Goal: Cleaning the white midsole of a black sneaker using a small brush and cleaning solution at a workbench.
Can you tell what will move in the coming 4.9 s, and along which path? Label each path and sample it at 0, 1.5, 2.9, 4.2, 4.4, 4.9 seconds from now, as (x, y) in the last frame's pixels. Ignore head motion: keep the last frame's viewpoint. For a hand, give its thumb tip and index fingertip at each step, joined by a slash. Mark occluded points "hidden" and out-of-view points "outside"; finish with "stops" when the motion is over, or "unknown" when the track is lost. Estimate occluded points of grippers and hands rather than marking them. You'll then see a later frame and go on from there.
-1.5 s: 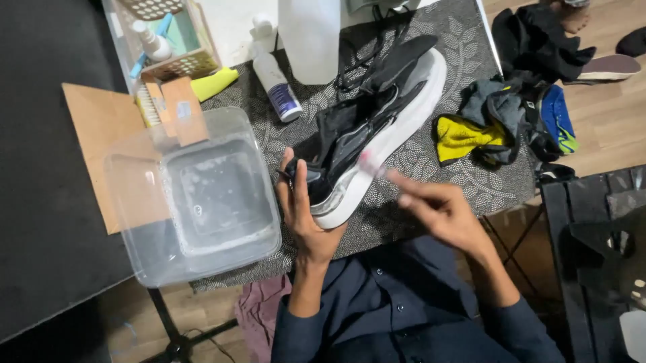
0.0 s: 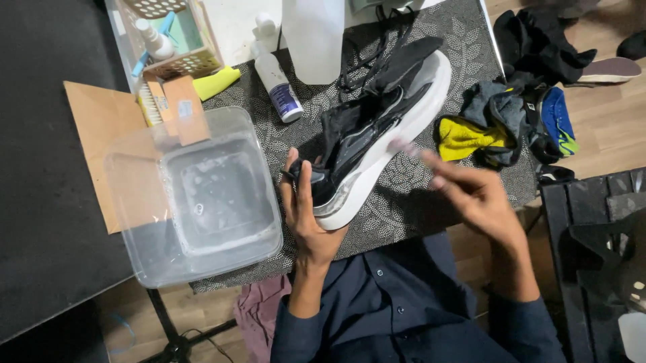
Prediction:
toothbrush with red and white bristles: (421, 155) (459, 128) (439, 137) (364, 211) (353, 225) (389, 171)
left hand: (350, 191)/(301, 161) (344, 191)/(300, 161) (343, 186)/(307, 166) (365, 199)/(298, 158) (362, 205)/(298, 160) (353, 192)/(301, 158)
right hand: (433, 181)/(424, 157) (474, 149)/(464, 124) (460, 166)/(447, 138) (384, 226)/(357, 212) (371, 235)/(343, 223) (408, 193)/(388, 175)

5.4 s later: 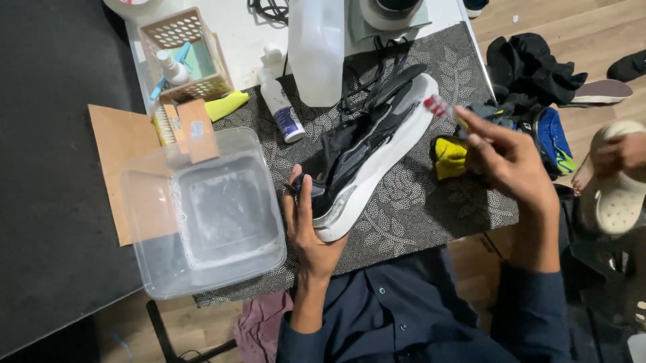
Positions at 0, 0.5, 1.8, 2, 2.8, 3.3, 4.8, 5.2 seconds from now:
toothbrush with red and white bristles: (454, 116) (457, 82) (362, 218) (360, 215) (442, 133) (357, 228) (395, 179) (434, 151)
right hand: (471, 139)/(461, 111) (490, 121)/(460, 77) (390, 236)/(356, 217) (388, 230)/(357, 213) (461, 172)/(447, 131) (378, 240)/(352, 227) (423, 202)/(404, 184) (447, 180)/(431, 157)

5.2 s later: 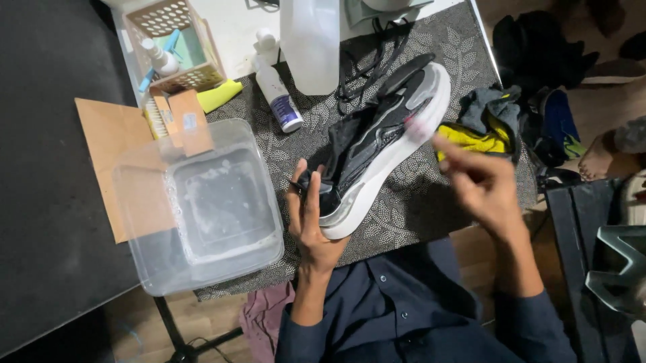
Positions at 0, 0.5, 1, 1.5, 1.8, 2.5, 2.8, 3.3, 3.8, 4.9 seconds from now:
toothbrush with red and white bristles: (436, 140) (360, 229) (430, 135) (412, 148) (440, 134) (451, 141) (465, 124) (416, 165) (459, 122) (385, 198)
left hand: (352, 199)/(313, 173) (366, 212)/(309, 173) (348, 195)/(313, 174) (356, 201)/(332, 183) (353, 201)/(333, 183) (353, 200)/(324, 180) (352, 198)/(324, 178) (351, 201)/(315, 172) (350, 202)/(314, 173) (351, 199)/(301, 168)
right hand: (450, 170)/(433, 146) (378, 238)/(355, 230) (446, 157)/(435, 130) (445, 180)/(416, 155) (466, 168)/(448, 146) (463, 167)/(454, 142) (469, 148)/(469, 127) (428, 185)/(417, 168) (460, 145)/(460, 117) (400, 213)/(381, 198)

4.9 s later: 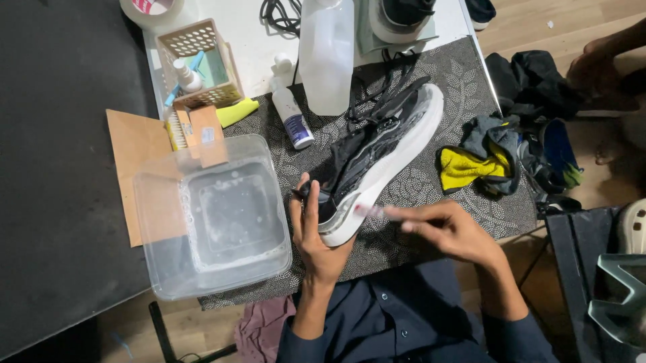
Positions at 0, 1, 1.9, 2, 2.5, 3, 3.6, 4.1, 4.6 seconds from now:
black sneaker with white midsole: (371, 160) (373, 161) (391, 171) (389, 170) (392, 176) (393, 178) (398, 180) (397, 180) (403, 179)
toothbrush with red and white bristles: (389, 214) (395, 205) (474, 124) (467, 130) (465, 148) (437, 168) (443, 155) (439, 175) (414, 179)
left hand: (356, 214)/(310, 182) (352, 215)/(313, 183) (358, 215)/(338, 196) (360, 215)/(337, 193) (362, 213)/(343, 197) (363, 213)/(348, 198) (370, 212)/(365, 203) (369, 212)/(363, 203) (370, 216)/(379, 211)
right hand: (403, 229)/(385, 214) (409, 225)/(389, 207) (483, 148)/(478, 122) (477, 157)/(469, 129) (480, 170)/(464, 143) (452, 188)/(435, 164) (455, 180)/(442, 160) (462, 206)/(439, 180) (433, 207)/(413, 177)

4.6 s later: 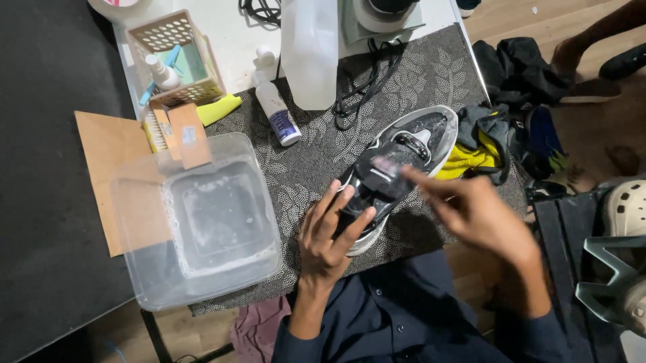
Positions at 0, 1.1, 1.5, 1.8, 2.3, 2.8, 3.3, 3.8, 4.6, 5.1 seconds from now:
toothbrush with red and white bristles: (406, 173) (426, 164) (440, 177) (451, 162) (450, 176) (460, 153) (449, 148) (451, 132) (439, 146) (440, 149)
right hand: (426, 201)/(405, 172) (443, 193)/(431, 165) (466, 201)/(447, 185) (468, 187)/(454, 158) (476, 199)/(449, 175) (478, 177)/(464, 154) (458, 170)/(446, 148) (459, 153)/(453, 130) (452, 167)/(435, 151) (451, 169)/(439, 144)

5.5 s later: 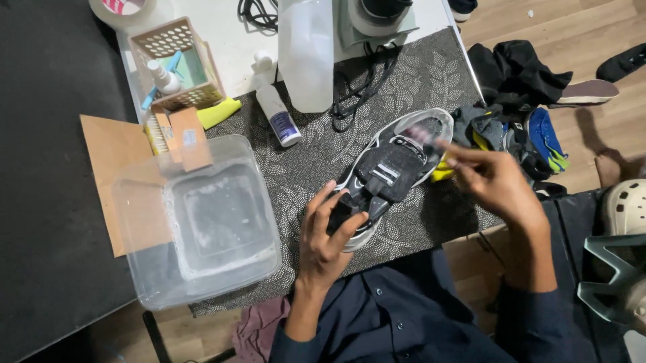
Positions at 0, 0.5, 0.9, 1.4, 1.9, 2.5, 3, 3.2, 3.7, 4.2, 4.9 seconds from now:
black sneaker with white midsole: (391, 176) (392, 174) (396, 160) (405, 155) (407, 170) stops
toothbrush with red and white bristles: (439, 145) (448, 157) (452, 122) (361, 200) (354, 184) (370, 197) (371, 212) (365, 173) (392, 232) (364, 179) (388, 232)
left hand: (368, 220)/(362, 211) (377, 228)/(334, 197) (412, 233)/(343, 201) (383, 217)/(405, 210) (351, 204)/(353, 187) (368, 222)/(363, 196) (370, 226)/(369, 215) (359, 189)/(361, 180) (389, 249)/(393, 240) (364, 192)/(361, 196) (384, 249)/(384, 244)
right hand: (448, 169)/(438, 149) (463, 181)/(442, 155) (460, 167)/(454, 124) (388, 238)/(391, 166) (432, 192)/(448, 140) (430, 191)/(425, 166) (433, 187)/(423, 179) (433, 189)/(423, 181) (433, 187)/(423, 178) (430, 187)/(423, 167) (432, 187)/(424, 164)

